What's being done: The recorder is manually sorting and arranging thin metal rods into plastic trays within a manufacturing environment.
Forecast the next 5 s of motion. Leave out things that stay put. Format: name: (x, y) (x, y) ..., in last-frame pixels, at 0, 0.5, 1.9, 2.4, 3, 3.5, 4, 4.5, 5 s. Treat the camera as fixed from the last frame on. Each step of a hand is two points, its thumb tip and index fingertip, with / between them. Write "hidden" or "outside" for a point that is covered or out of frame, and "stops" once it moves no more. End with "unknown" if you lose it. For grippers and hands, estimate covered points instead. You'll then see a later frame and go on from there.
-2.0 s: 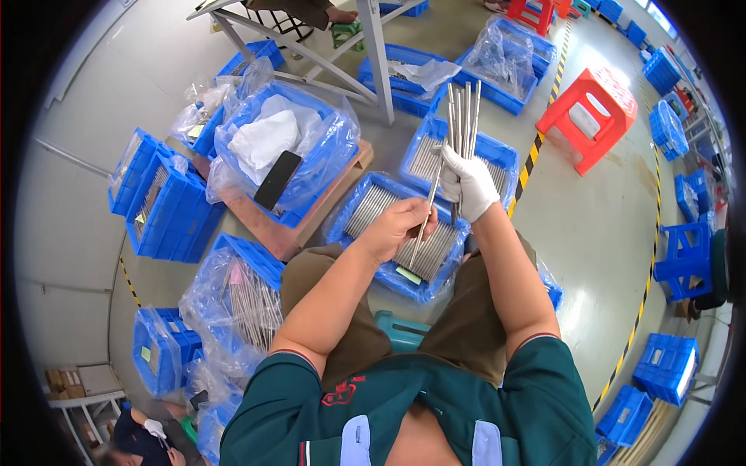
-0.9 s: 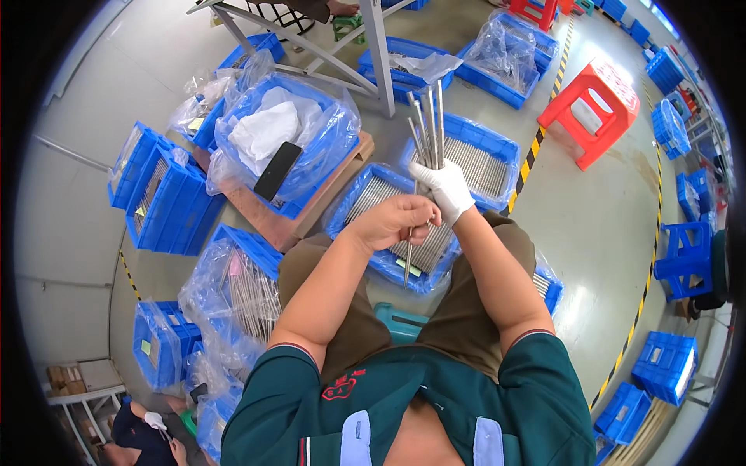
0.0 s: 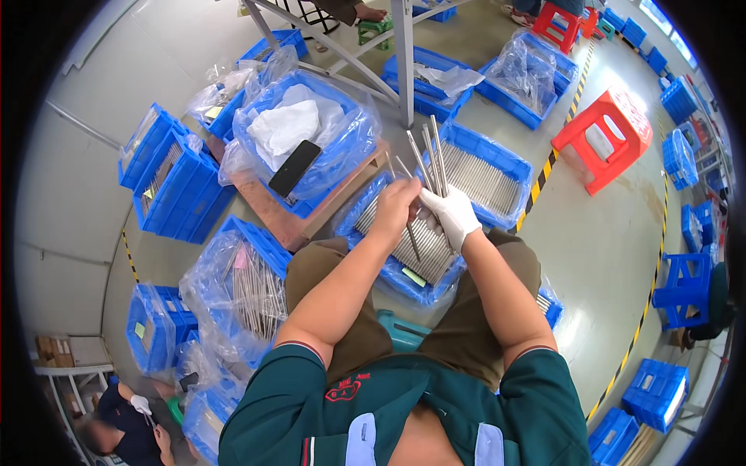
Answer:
bundle of thin metal rods: (436, 175) (437, 183) (483, 155) (489, 163) (496, 158) (443, 178) (434, 172) (429, 188) (433, 183)
left hand: (415, 180)/(422, 192) (405, 175)/(416, 180) (445, 208)/(446, 227) (448, 209)/(448, 231) (427, 217)/(429, 236) (422, 212)/(431, 231) (412, 190)/(419, 202) (373, 161)/(391, 167) (411, 180)/(419, 189)
right hand: (422, 193)/(422, 200) (427, 200)/(429, 206) (463, 160)/(470, 174) (468, 158)/(477, 176) (476, 159)/(483, 173) (427, 190)/(435, 194) (428, 188)/(431, 194) (422, 204)/(425, 202) (422, 190)/(423, 191)

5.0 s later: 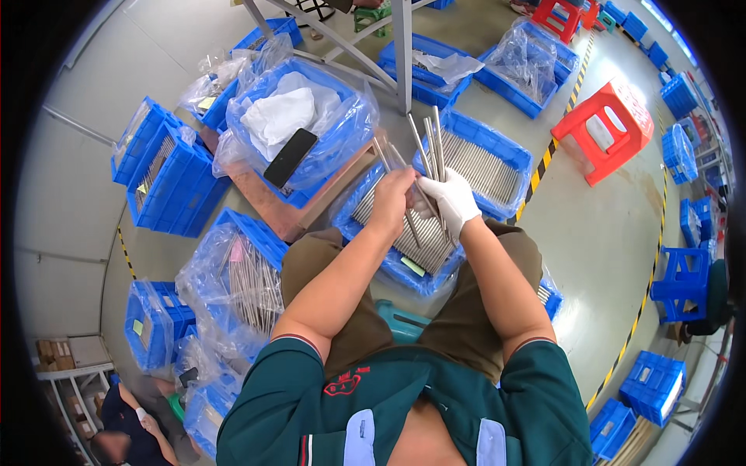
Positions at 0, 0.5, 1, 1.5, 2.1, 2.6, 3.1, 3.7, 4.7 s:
bundle of thin metal rods: (434, 172) (436, 191) (453, 188) (505, 156) (442, 158) (429, 177) (431, 178) (426, 183) (426, 187)
left hand: (410, 169)/(419, 178) (427, 189)/(435, 208) (438, 203)/(443, 220) (418, 205)/(426, 223) (404, 177)/(412, 186) (371, 151)/(386, 156) (410, 169)/(422, 172) (402, 168)/(416, 170) (416, 176)/(424, 183)
right hand: (422, 179)/(423, 180) (428, 166)/(437, 180) (446, 154)/(454, 168) (505, 132)/(504, 148) (430, 164)/(437, 178) (426, 195)/(428, 196) (428, 183)/(430, 185) stops

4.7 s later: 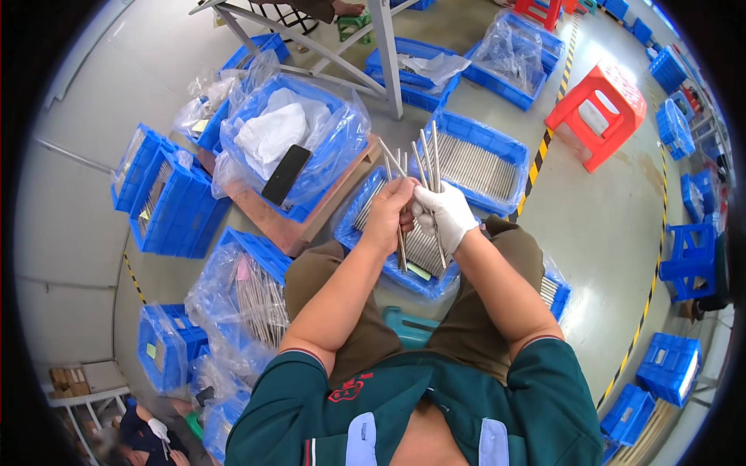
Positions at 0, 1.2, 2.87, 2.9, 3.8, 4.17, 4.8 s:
bundle of thin metal rods: (420, 192) (429, 234) (394, 208) (392, 208) (403, 211) (395, 209) (414, 242)
left hand: (409, 182)/(417, 188) (436, 225)/(438, 242) (391, 173)/(400, 177) (386, 171)/(395, 175) (400, 178)/(414, 182) (399, 180)/(408, 186) (426, 220)/(432, 236)
right hand: (418, 186)/(421, 195) (488, 125)/(489, 144) (416, 185)/(413, 193) (417, 188)/(413, 195) (418, 188)/(420, 197) (419, 179)/(422, 187) (489, 127)/(487, 140)

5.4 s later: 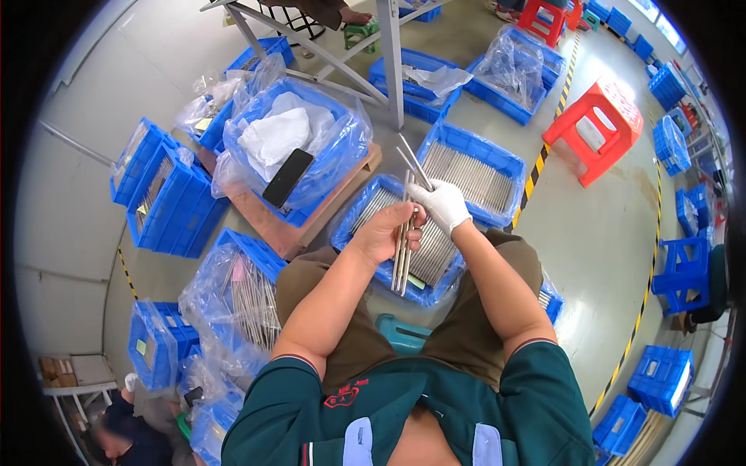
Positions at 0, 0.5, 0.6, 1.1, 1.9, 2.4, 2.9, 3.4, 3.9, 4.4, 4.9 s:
bundle of thin metal rods: (403, 233) (378, 204) (382, 205) (402, 223) (418, 249) (410, 230) (383, 213) (379, 208) (399, 223) stops
left hand: (407, 205)/(420, 217) (362, 170)/(379, 175) (367, 170)/(383, 176) (407, 191)/(417, 196) (431, 227)/(436, 240) (406, 199)/(419, 214) (378, 180)/(388, 186) (364, 172)/(379, 178) (398, 189)/(410, 192) stops
right hand: (409, 187)/(415, 200) (419, 206)/(420, 223) (417, 210)/(420, 225) (416, 198)/(411, 190) (444, 160)/(443, 171) (424, 177)/(425, 195) (419, 195)/(412, 199) (417, 218)/(407, 207) (411, 204)/(409, 184) (409, 201)/(408, 183) (408, 197)/(405, 211)

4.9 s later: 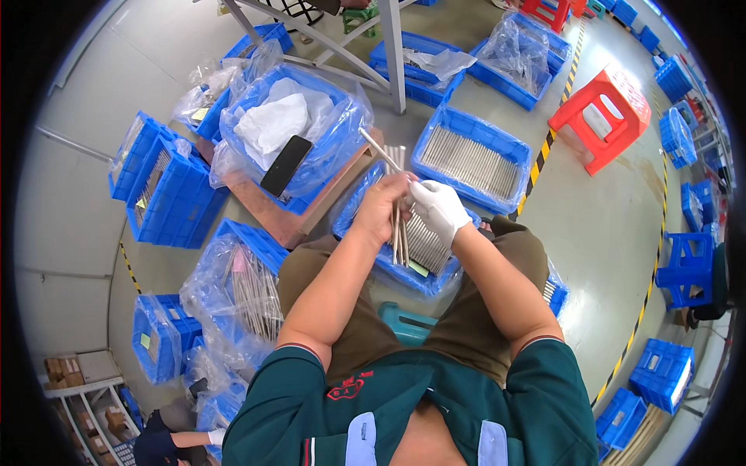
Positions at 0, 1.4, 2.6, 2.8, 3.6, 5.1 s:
bundle of thin metal rods: (399, 207) (414, 234) (434, 209) (468, 169) (501, 182) (503, 174)
small metal ring gauge: hidden hidden hidden (419, 190) (398, 183) (402, 188)
left hand: (404, 175)/(412, 181) (428, 202)/(433, 220) (424, 191)/(437, 204) (409, 186)/(417, 191) (395, 177)/(406, 193) (399, 179)/(407, 198)
right hand: (410, 184)/(407, 199) (451, 136)/(446, 152) (426, 174)/(426, 188) (470, 132)/(467, 145) (497, 169)/(498, 174) (503, 182)/(505, 183)

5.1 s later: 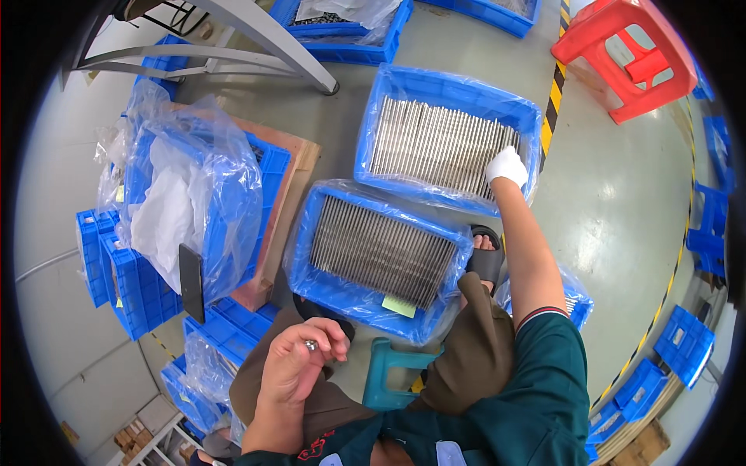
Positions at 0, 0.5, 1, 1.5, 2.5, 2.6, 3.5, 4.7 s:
bundle of thin metal rods: (501, 157) (501, 159) (482, 179) stops
small metal ring gauge: (310, 345) (311, 352) (240, 352) (219, 362) (224, 368) (223, 372) (224, 382) hidden
bundle of thin metal rods: hidden hidden hidden (441, 250) (428, 249) (423, 247) (432, 257) (377, 280)
left hand: (297, 347)/(326, 347) (299, 356)/(328, 354) (221, 353)/(252, 347) (199, 359)/(231, 359) (203, 363)/(235, 367) (200, 367)/(233, 371) (201, 375)/(236, 381) (216, 325)/(245, 324)
right hand: (502, 158)/(505, 157) (501, 165)/(501, 165) (420, 149)/(430, 142) (425, 259)/(432, 257) (414, 248)/(441, 262) (411, 237)/(440, 252) (427, 276)/(438, 274) (369, 287)/(374, 292)

